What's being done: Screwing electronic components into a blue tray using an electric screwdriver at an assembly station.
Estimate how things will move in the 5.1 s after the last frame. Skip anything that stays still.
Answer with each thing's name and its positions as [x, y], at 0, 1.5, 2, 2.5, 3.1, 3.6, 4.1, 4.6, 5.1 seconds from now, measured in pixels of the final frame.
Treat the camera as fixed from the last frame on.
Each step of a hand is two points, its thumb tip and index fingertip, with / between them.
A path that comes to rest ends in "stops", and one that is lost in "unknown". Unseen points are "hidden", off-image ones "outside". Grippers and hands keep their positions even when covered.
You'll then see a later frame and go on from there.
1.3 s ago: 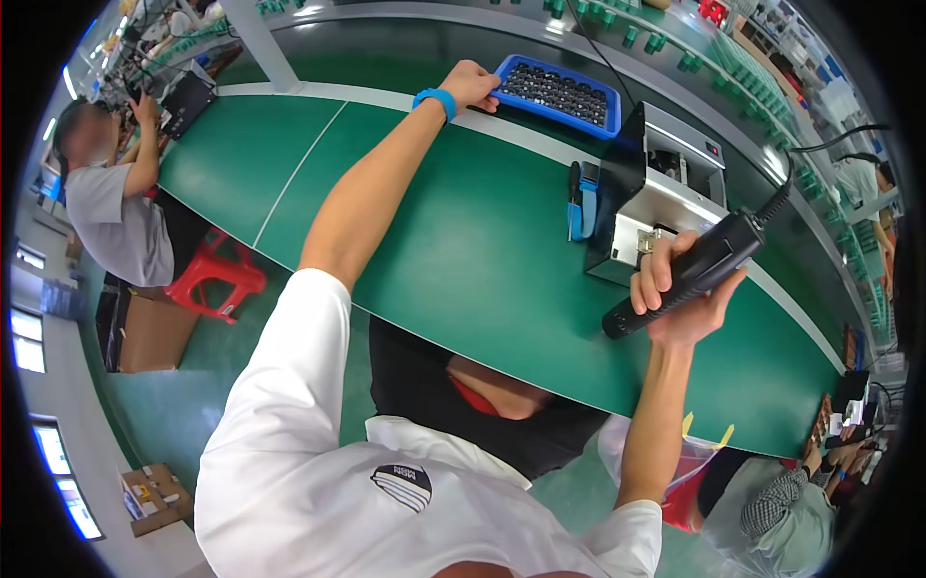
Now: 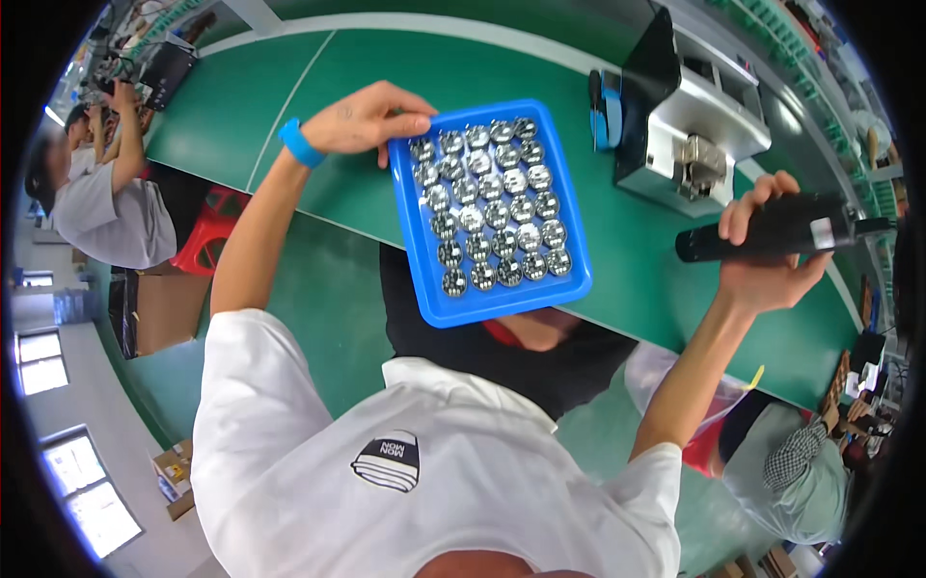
blue tray of round electronic components: [489, 211] [519, 257] [534, 270] [551, 271] stops
black electric screwdriver: [774, 230] [760, 239] [762, 237] [761, 227] [762, 224] [772, 224] [808, 216] [807, 227] [793, 193]
left hand: [431, 123]/[438, 128] [511, 151]/[501, 158] [523, 164]/[518, 172] [546, 169]/[538, 166] [553, 171]/[568, 148] [592, 235]/[603, 215] [600, 257]/[602, 228] stops
right hand: [830, 252]/[775, 163] [775, 268]/[749, 167] [778, 259]/[751, 165] [787, 243]/[753, 157] [786, 241]/[752, 153] [837, 278]/[783, 155] [849, 288]/[821, 204] [860, 297]/[826, 189] [857, 286]/[811, 146]

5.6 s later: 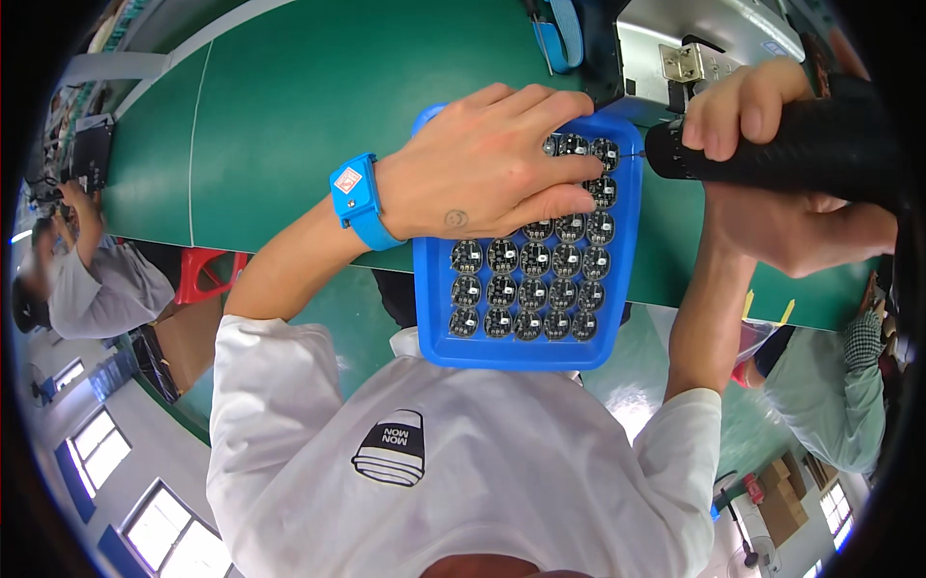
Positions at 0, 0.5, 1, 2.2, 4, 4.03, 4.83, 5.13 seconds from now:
black electric screwdriver: [789, 149] [788, 155] [792, 158] [758, 148] [773, 200] [771, 196] [782, 163] [786, 159]
left hand: [585, 212]/[583, 172] [577, 219]/[584, 175] [576, 216]/[606, 158] unknown

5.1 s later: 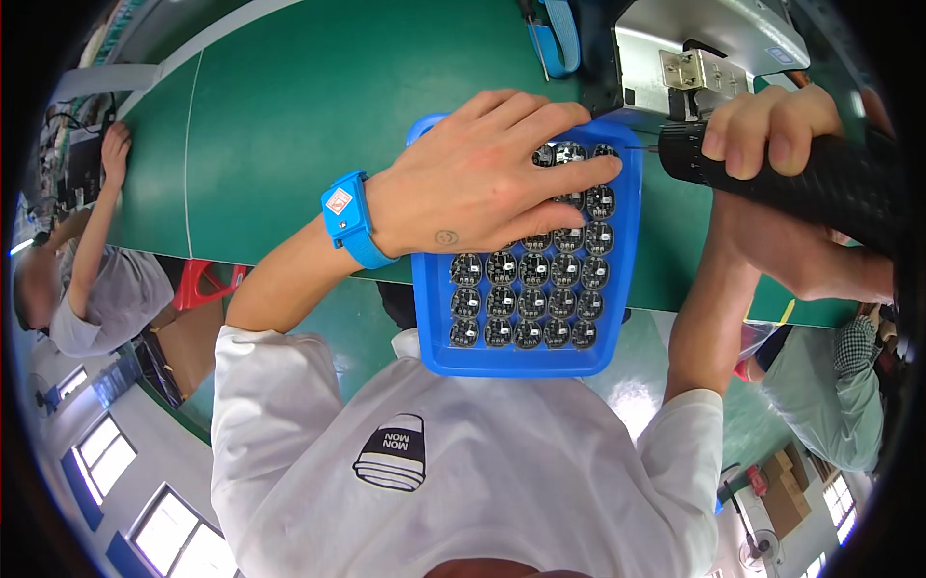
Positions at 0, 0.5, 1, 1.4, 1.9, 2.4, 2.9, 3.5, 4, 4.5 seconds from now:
black electric screwdriver: [793, 173] [800, 175] [800, 174] [780, 158] [766, 136] [763, 128] [775, 97] [828, 159] [807, 107] [762, 83]
left hand: [573, 219]/[609, 171] [570, 219]/[604, 176] [575, 246]/[595, 181] [583, 262]/[603, 181] [587, 251]/[600, 182] [588, 250]/[600, 181] [586, 238]/[597, 176] [567, 196]/[589, 157] [525, 114]/[517, 107] [387, 174]/[385, 150]

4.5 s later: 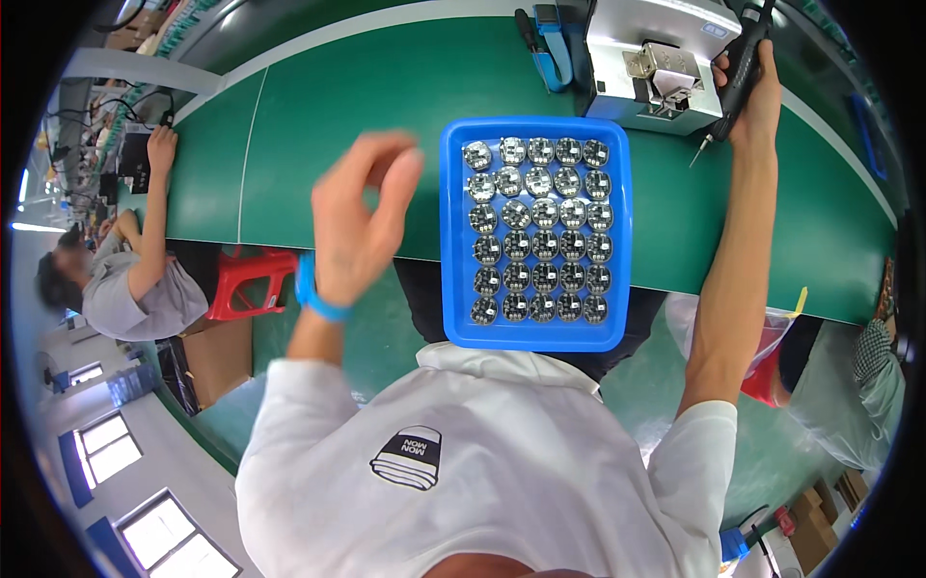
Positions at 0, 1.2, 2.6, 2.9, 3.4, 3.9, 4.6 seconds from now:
blue tray of round electronic components: [535, 233] [507, 236] [563, 216] stops
black electric screwdriver: [739, 78] [724, 73] [728, 48] [750, 54] [738, 59] [742, 70] [742, 69]
left hand: [419, 163]/[418, 147] [411, 170]/[430, 155] outside [774, 24]/outside [766, 28]/outside stops
right hand: [755, 40]/[722, 41] [744, 36]/[716, 44] [716, 33]/[725, 29] [732, 53]/[751, 41] unknown

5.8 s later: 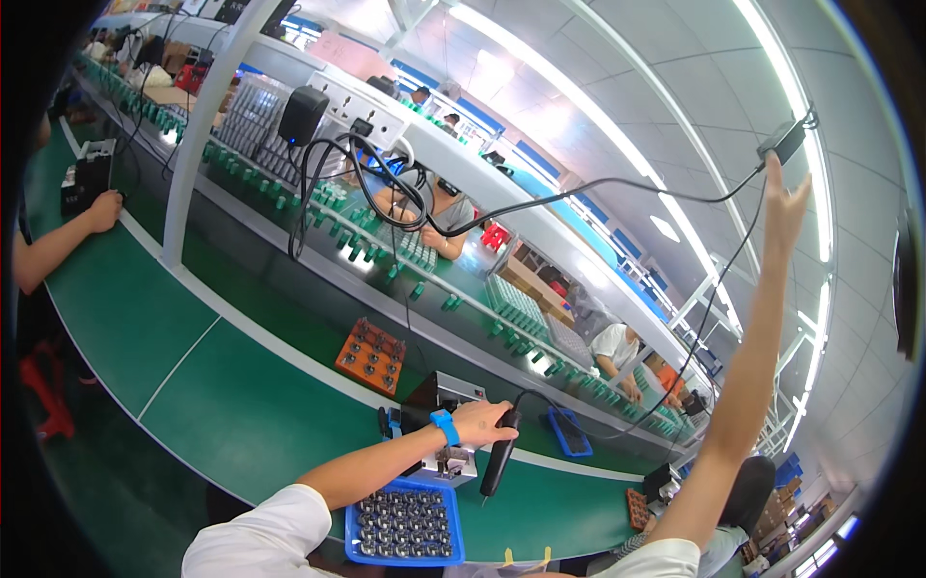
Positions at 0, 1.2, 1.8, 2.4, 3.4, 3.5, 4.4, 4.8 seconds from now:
black electric screwdriver: [501, 451] [542, 468] [534, 437] [523, 450] [531, 455] [528, 455] [500, 462] [495, 461]
left hand: [512, 432]/[503, 410] [440, 444]/[452, 426] [408, 510]/[406, 494] [389, 471]/[393, 468] [437, 513]/[427, 495] stops
right hand: [758, 168]/[792, 178] [555, 467]/[542, 439] [586, 436]/[554, 408] [575, 445]/[537, 411] [586, 458]/[545, 419] [585, 454]/[544, 415] [563, 481]/[509, 430] [560, 478]/[503, 432]

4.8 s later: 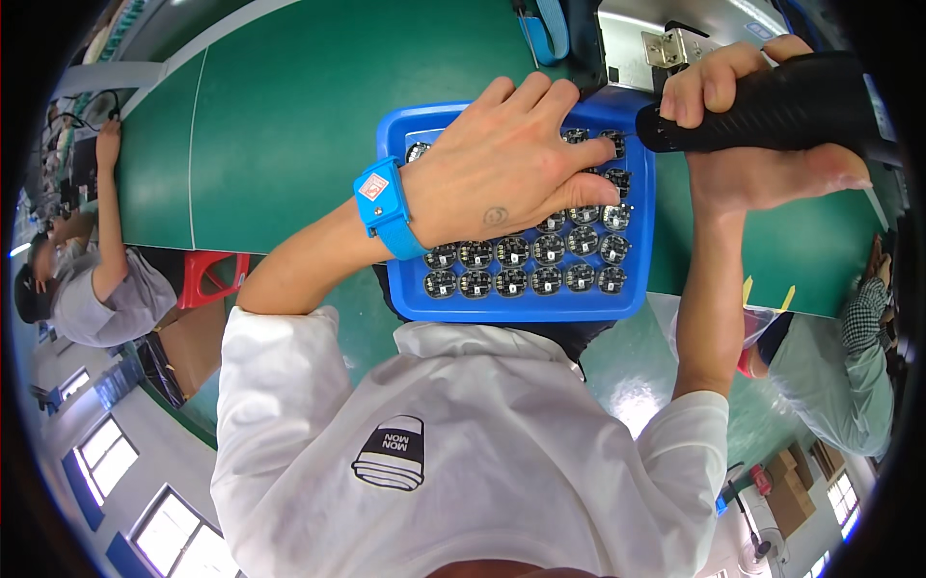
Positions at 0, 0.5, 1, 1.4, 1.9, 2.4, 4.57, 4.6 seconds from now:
black electric screwdriver: [764, 110] [832, 147] [819, 101] [780, 147] [765, 146] [766, 148] [761, 168] [761, 168]
left hand: [607, 207]/[598, 155] [600, 201]/[603, 153] [580, 151]/[588, 116] [562, 117]/[570, 97] [568, 156]/[592, 135] [586, 178]/[604, 148] stops
right hand: [875, 261]/[790, 32] [888, 272]/[861, 132] [887, 240]/[847, 85] [878, 309]/[804, 27] [866, 323]/[786, 19] [856, 321]/[780, 16] [826, 335]/[758, 52] [826, 340]/[758, 52]

